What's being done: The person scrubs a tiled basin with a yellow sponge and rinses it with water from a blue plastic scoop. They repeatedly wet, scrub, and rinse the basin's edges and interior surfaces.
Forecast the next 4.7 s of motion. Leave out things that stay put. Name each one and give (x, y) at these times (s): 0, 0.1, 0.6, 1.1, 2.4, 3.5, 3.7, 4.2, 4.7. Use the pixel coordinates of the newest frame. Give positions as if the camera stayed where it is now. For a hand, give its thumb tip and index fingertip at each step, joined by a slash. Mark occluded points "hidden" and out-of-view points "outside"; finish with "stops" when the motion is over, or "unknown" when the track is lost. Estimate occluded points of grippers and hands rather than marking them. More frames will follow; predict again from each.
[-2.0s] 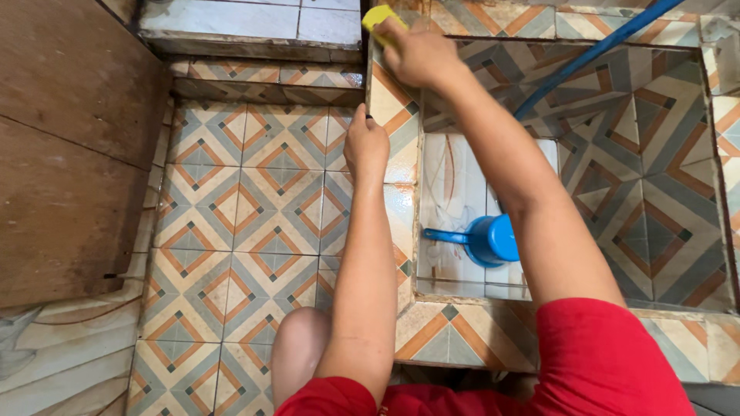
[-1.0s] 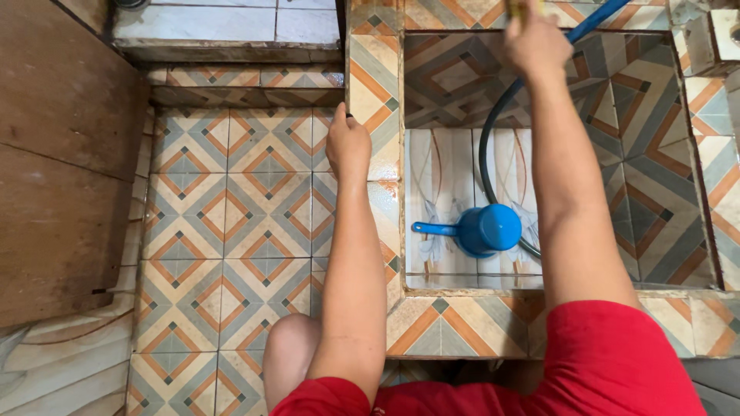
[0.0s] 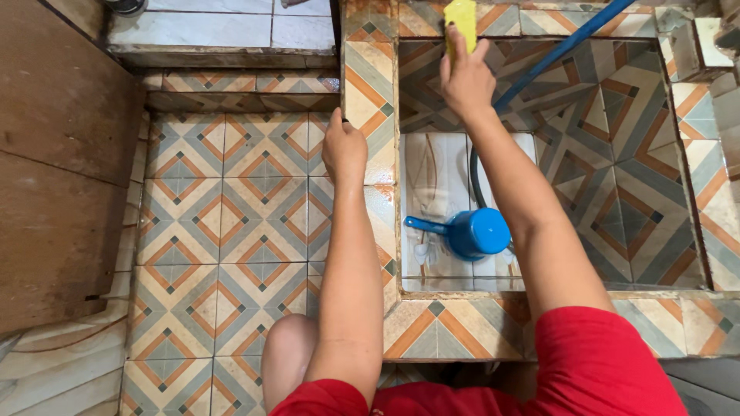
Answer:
yellow scrub brush: (461, 28) (466, 27) (445, 32) (401, 86) (371, 83) (472, 8) (562, 9) (409, 22) (381, 167)
left hand: (345, 124)/(338, 107) (346, 123)/(338, 107) (343, 124)/(336, 108) (342, 124)/(334, 108) (345, 125)/(341, 109) (341, 123)/(336, 106) (341, 124)/(336, 107) (343, 120)/(340, 103) (389, 246)/(343, 206)
right hand: (451, 57)/(459, 27) (459, 61)/(458, 35) (432, 64)/(438, 35) (406, 109)/(404, 80) (381, 111)/(364, 86) (466, 34)/(475, 12) (544, 26)/(561, 7) (400, 52)/(407, 26) (385, 199)/(372, 168)

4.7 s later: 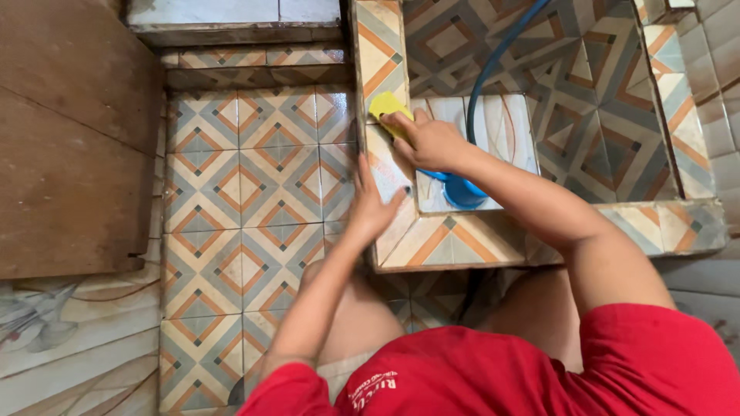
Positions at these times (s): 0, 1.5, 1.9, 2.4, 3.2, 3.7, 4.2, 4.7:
yellow scrub brush: (392, 114) (540, 241) (575, 231) (716, 213) (689, 114) (688, 113) (695, 92) (687, 76)
left hand: (400, 193)/(358, 158) (388, 205)/(369, 175) (483, 207)/(471, 181) (605, 260)/(579, 245) (597, 243)/(576, 240) (578, 221)/(554, 217) (583, 218)/(560, 218) (581, 220)/(560, 220)
right hand: (396, 143)/(384, 117) (530, 269)/(530, 244) (565, 261)/(566, 236) (691, 228)/(704, 210) (672, 128)/(684, 109) (675, 131)/(687, 112) (680, 108)/(695, 90) (669, 89)/(693, 68)

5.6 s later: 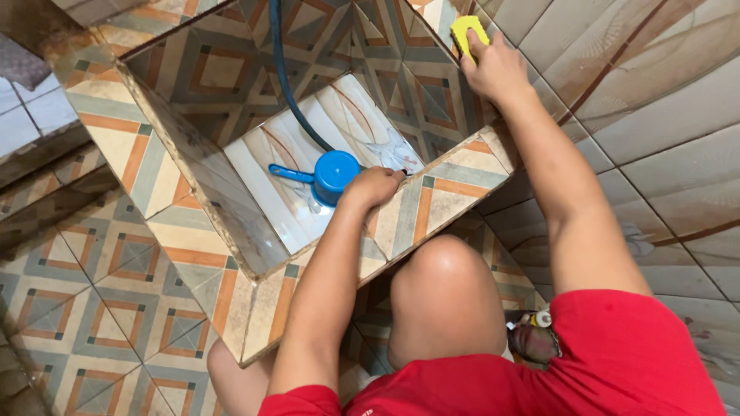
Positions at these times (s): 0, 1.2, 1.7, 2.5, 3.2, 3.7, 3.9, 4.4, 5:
yellow scrub brush: (469, 37) (468, 52) (443, 8) (490, 66) (516, 89) (547, 129) (524, 97) (537, 113) (507, 136)
left hand: (402, 175)/(396, 180) (400, 173)/(398, 178) (397, 171)/(393, 177) (374, 197)/(350, 212) (375, 193)/(348, 217) stops
right hand: (466, 59)/(472, 30) (465, 76)/(468, 48) (439, 31)/outside (483, 88)/(487, 58) (510, 110)/(515, 82) (537, 150)/(546, 121) (517, 119)/(524, 90) (526, 131)/(536, 104) (497, 157)/(504, 126)

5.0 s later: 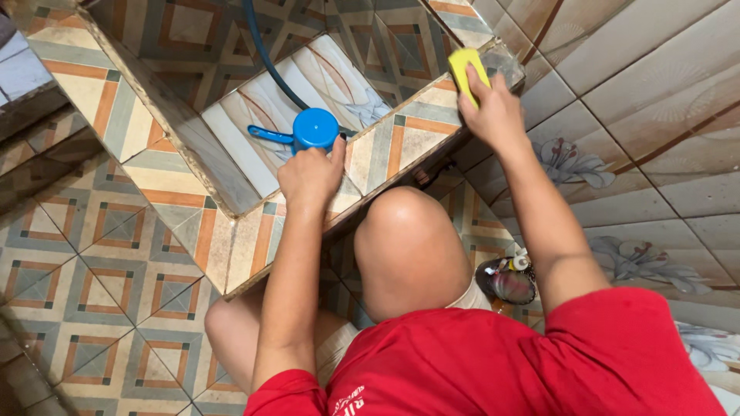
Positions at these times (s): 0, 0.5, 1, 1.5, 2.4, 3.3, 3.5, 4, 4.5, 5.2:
yellow scrub brush: (469, 75) (479, 93) (481, 92) (495, 58) (467, 91) (494, 51) (485, 39) (480, 39) (474, 41) (491, 41)
right hand: (461, 97)/(467, 65) (478, 119)/(478, 87) (473, 116)/(477, 83) (485, 80)/(495, 49) (463, 117)/(467, 86) (486, 73)/(493, 44) (477, 62)/(485, 31) (473, 60)/(479, 30) (470, 65)/(474, 33) (485, 66)/(490, 34)

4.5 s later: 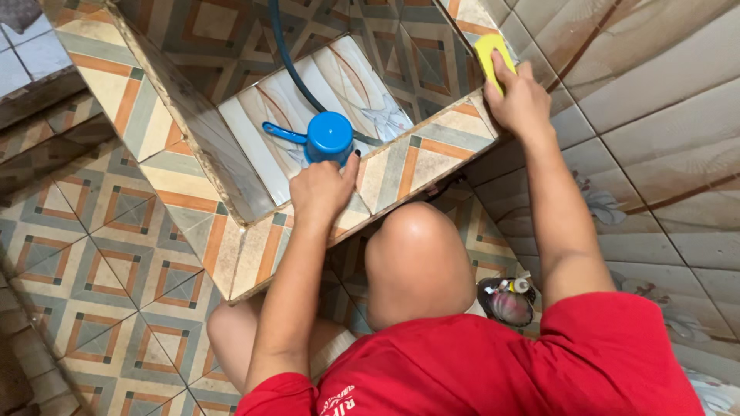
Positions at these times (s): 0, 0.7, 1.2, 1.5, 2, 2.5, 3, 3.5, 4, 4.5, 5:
yellow scrub brush: (495, 61) (512, 61) (509, 65) (494, 108) (519, 78) (441, 126) (482, 73) (439, 132) (443, 127) (512, 96) (447, 133)
left hand: (356, 156)/(338, 180) (355, 156)/(339, 179) (359, 159)/(340, 180) (355, 154)/(337, 178) (357, 156)/(339, 178) (357, 157)/(343, 172) (357, 152)/(339, 164) (363, 159)/(345, 173) (363, 164)/(342, 183) (357, 165)/(340, 185) (328, 218)/(308, 209)
right hand: (488, 85)/(495, 53) (504, 86)/(511, 54) (502, 88)/(509, 57) (483, 135)/(492, 102) (507, 98)/(520, 68) (432, 154)/(438, 118) (469, 95)/(483, 63) (435, 158)/(438, 127) (438, 154)/(442, 120) (497, 111)/(510, 80) (443, 156)/(446, 126)

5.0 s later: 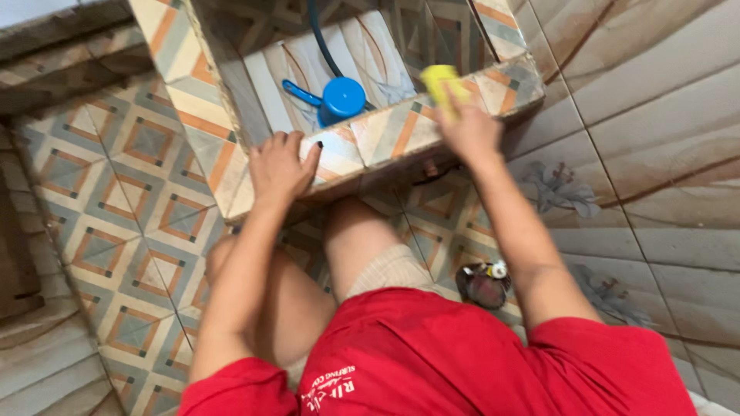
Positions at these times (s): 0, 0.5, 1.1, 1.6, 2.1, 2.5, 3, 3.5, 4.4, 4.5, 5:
yellow scrub brush: (446, 91) (364, 105) (332, 129) (474, 107) (343, 135) (524, 84) (469, 92) (410, 116) (506, 73) (538, 67) (498, 91)
left hand: (317, 146)/(301, 135) (269, 139)/(255, 129) (221, 154)/(196, 143) (221, 151)/(197, 141) (232, 142)/(196, 135) (244, 138)/(196, 131) (242, 132)/(193, 126) (305, 130)/(288, 110) (318, 132)/(312, 136) stops
right hand: (438, 114)/(447, 86) (368, 116)/(372, 104) (328, 150)/(330, 116) (463, 126)/(475, 97) (347, 162)/(342, 133) (509, 98)/(526, 73) (458, 114)/(470, 84) (409, 142)/(410, 112) (495, 90)/(506, 64) (522, 79)/(538, 53) (486, 110)/(495, 81)

